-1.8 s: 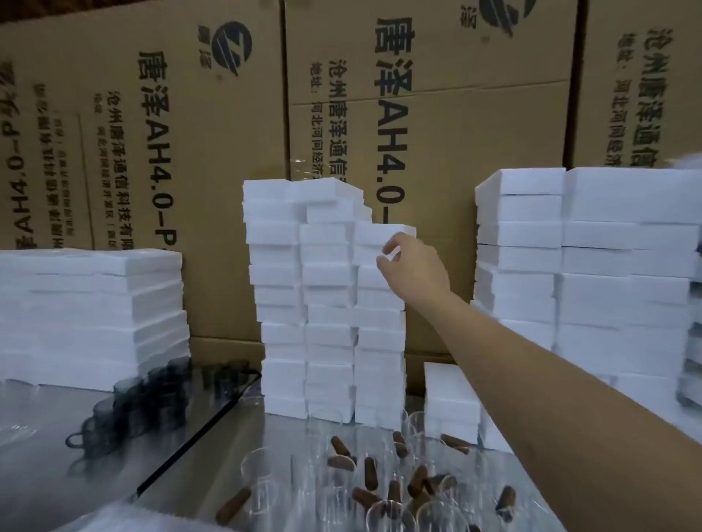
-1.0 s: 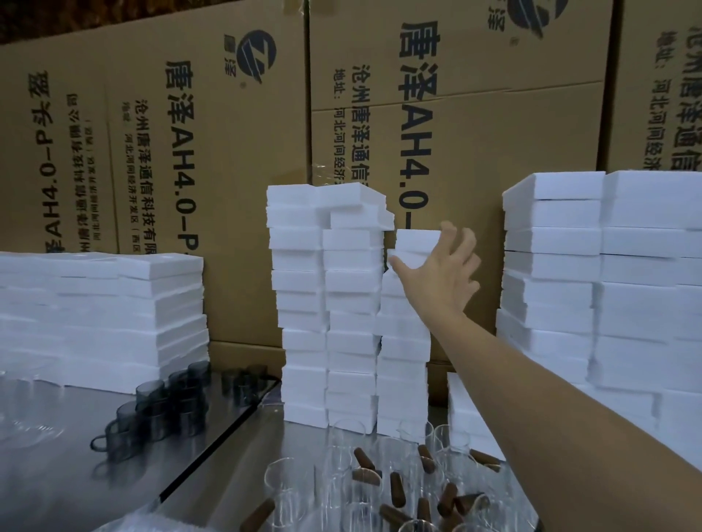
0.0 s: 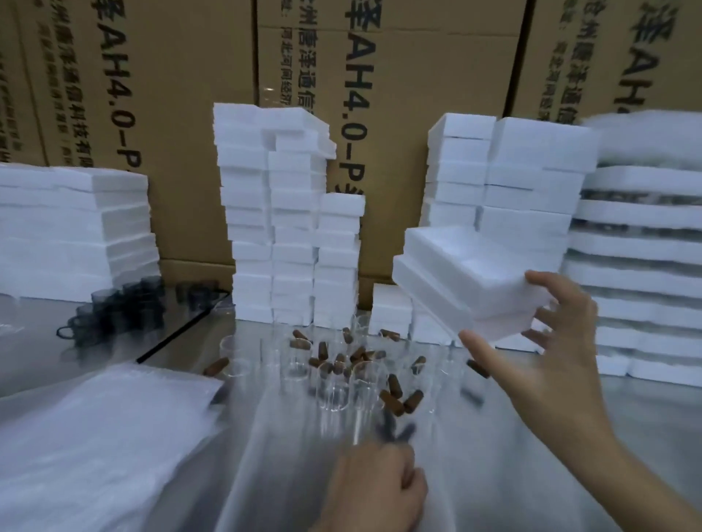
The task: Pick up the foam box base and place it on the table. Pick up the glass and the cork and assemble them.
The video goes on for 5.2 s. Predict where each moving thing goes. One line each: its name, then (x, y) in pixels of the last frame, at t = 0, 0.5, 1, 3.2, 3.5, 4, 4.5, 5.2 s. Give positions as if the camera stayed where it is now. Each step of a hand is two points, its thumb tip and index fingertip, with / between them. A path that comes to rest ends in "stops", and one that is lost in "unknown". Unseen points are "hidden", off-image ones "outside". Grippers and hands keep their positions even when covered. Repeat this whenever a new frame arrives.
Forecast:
white foam box half: hidden (609, 387) (596, 396) hidden (470, 509) (509, 499) (498, 499) (497, 498)
white foam box half: hidden (584, 416) (555, 423) (580, 424) stops
bubble wrap bag: (99, 439) (99, 439) (99, 439) hidden (111, 442) outside outside outside

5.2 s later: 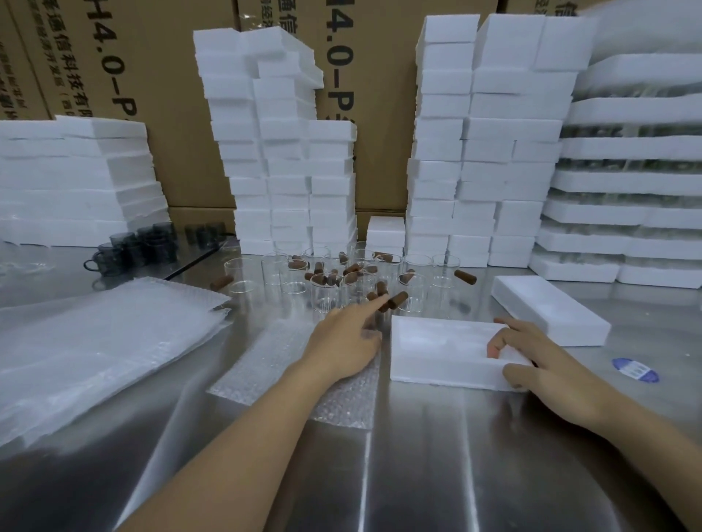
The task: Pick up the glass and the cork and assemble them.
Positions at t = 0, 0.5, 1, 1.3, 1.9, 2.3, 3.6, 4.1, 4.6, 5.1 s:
white foam box half: (457, 352) (457, 353) (456, 352) (450, 351) (475, 357) stops
glass cup with brown handle: (363, 294) (365, 300) (373, 299) (370, 283) (449, 243) (446, 238) (425, 244) (426, 243) (465, 268) (471, 252)
left hand: (379, 331)/(391, 289) (375, 331)/(393, 308) (366, 282)/(378, 283) (371, 275)/(384, 274) (462, 318)/(466, 305) (454, 309)/(450, 282) (446, 309)/(437, 284) (449, 309)/(440, 283) (470, 333)/(452, 320) (473, 322)/(489, 325)
right hand: (501, 376)/(486, 359) (500, 374)/(488, 361) (502, 376)/(487, 364) (488, 373)/(475, 354) (479, 294)/(456, 282) (462, 309)/(445, 276) (450, 315)/(440, 276) (450, 313)/(441, 273) (458, 309)/(440, 308) (472, 295)/(451, 311)

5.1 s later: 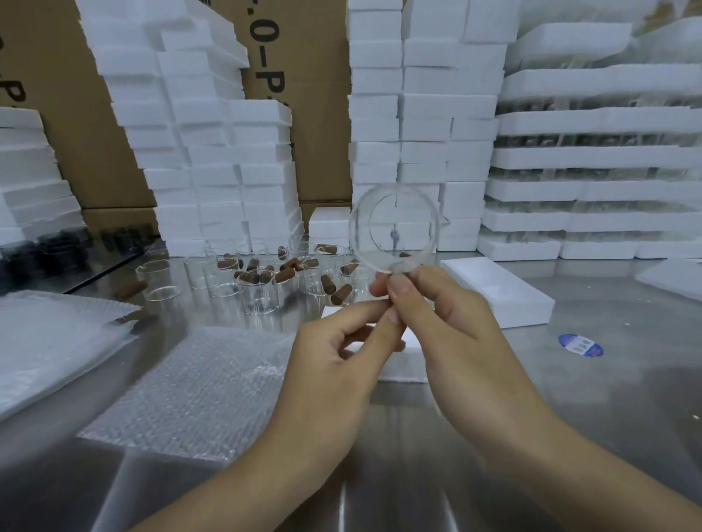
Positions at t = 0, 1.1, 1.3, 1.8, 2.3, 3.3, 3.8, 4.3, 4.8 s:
glass cup with brown handle: (395, 228) (362, 225) (364, 222) (366, 212) (379, 215) (396, 275) (381, 263) (393, 274) (375, 270)
left hand: (395, 309)/(418, 311) (369, 298)/(395, 293) (367, 297)/(392, 299) (369, 290)/(394, 295) (371, 295)/(390, 299) (329, 271)/(320, 250) (350, 265)/(386, 286) (364, 270)/(384, 294) (341, 271)/(376, 283)
right hand: (393, 277)/(370, 299) (370, 302)/(340, 294) (371, 301)/(338, 283) (374, 297)/(341, 290) (374, 299)/(344, 293) (394, 301)/(390, 272) (383, 294)/(387, 263) (373, 297)/(397, 284) (382, 295)/(411, 275)

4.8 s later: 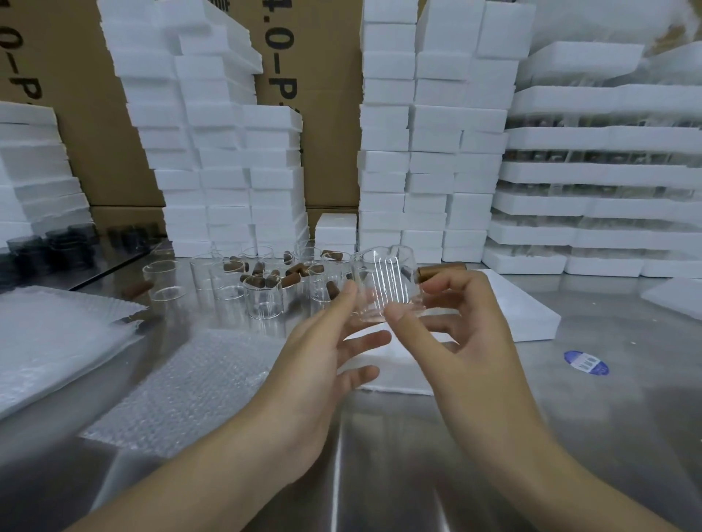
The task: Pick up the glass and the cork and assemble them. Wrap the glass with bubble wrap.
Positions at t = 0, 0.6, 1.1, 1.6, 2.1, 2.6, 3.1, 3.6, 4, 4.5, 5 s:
bubble wrap bag: (197, 393) (197, 393) (197, 393) (239, 411) (283, 348) (324, 389) (302, 357) (280, 329) (213, 255) (286, 392) (321, 389)
glass cup with brown handle: (386, 281) (366, 315) (414, 286) (438, 292) (421, 279) (463, 265) (467, 266) (468, 268) (462, 272) (459, 273) (439, 274)
left hand: (352, 280)/(386, 293) (340, 265)/(365, 292) (299, 298)/(289, 316) (314, 358)/(296, 365) (306, 273)/(321, 293) (379, 363)/(385, 357) (281, 306)/(287, 279) (242, 294)/(239, 270) (295, 265)/(292, 236) (348, 303)/(358, 327) (351, 334)/(352, 335)
right hand: (394, 307)/(422, 287) (388, 307)/(397, 329) (419, 303)/(404, 332) (449, 307)/(439, 327) (435, 297)/(421, 322) (470, 288)/(452, 308) (475, 285)/(454, 306) (479, 285)/(457, 304) (471, 287)/(452, 309) (470, 288)/(451, 309) (453, 295)/(437, 315)

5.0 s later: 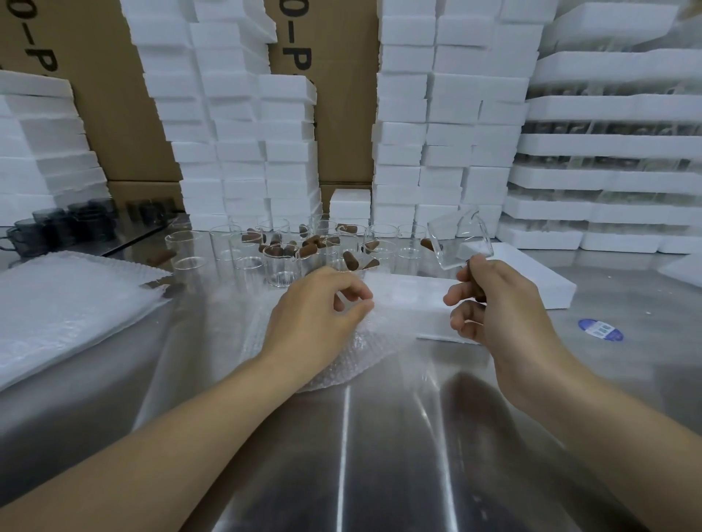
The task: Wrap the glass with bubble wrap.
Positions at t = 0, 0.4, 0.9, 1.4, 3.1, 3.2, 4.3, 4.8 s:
bubble wrap bag: (349, 338) (363, 317) (366, 284) (365, 241) (463, 312) (455, 308) stops
glass cup with brown handle: (460, 238) (439, 241) (407, 262) (385, 268) (389, 272) (386, 269) (399, 259) (404, 256)
left hand: (371, 298)/(372, 298) (358, 267)/(367, 270) (345, 240)/(355, 240) (421, 296)/(424, 295) (443, 302)/(399, 214) (435, 291)/(391, 212) (411, 267)/(388, 230) (412, 261)/(391, 224)
right hand: (473, 258)/(456, 278) (457, 263)/(441, 285) (434, 279)/(419, 306) (411, 311)/(410, 329) unknown

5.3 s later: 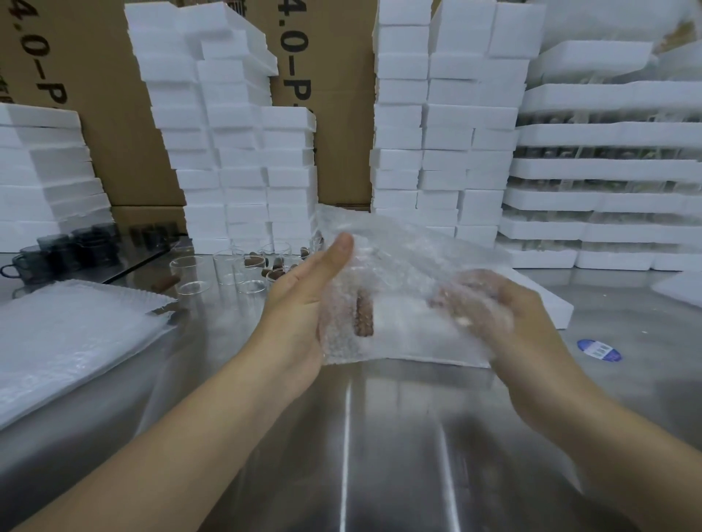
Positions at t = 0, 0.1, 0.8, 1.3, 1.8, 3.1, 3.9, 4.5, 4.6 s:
bubble wrap bag: (406, 287) (401, 284) (408, 298) (427, 286) (418, 276) (445, 301) (402, 287) (410, 360) (409, 360)
glass cup with brown handle: (362, 261) (354, 257) (392, 279) (404, 286) (385, 281) (410, 320) (377, 319) (399, 348) (400, 346)
left hand: (355, 243)/(360, 251) (336, 236)/(355, 247) (387, 270)/(389, 272) (401, 275)/(398, 280) (377, 259)/(397, 273) (452, 364)/(428, 297) (407, 322)/(407, 298) (421, 382)/(440, 330) (425, 382)/(449, 332)
right hand: (437, 275)/(434, 283) (501, 238)/(465, 256) (439, 293)/(449, 282) (466, 277)/(475, 262) (463, 251)/(495, 230) (420, 368)/(390, 378) (408, 319)/(417, 338) (410, 348)/(409, 343) (422, 351)/(423, 362)

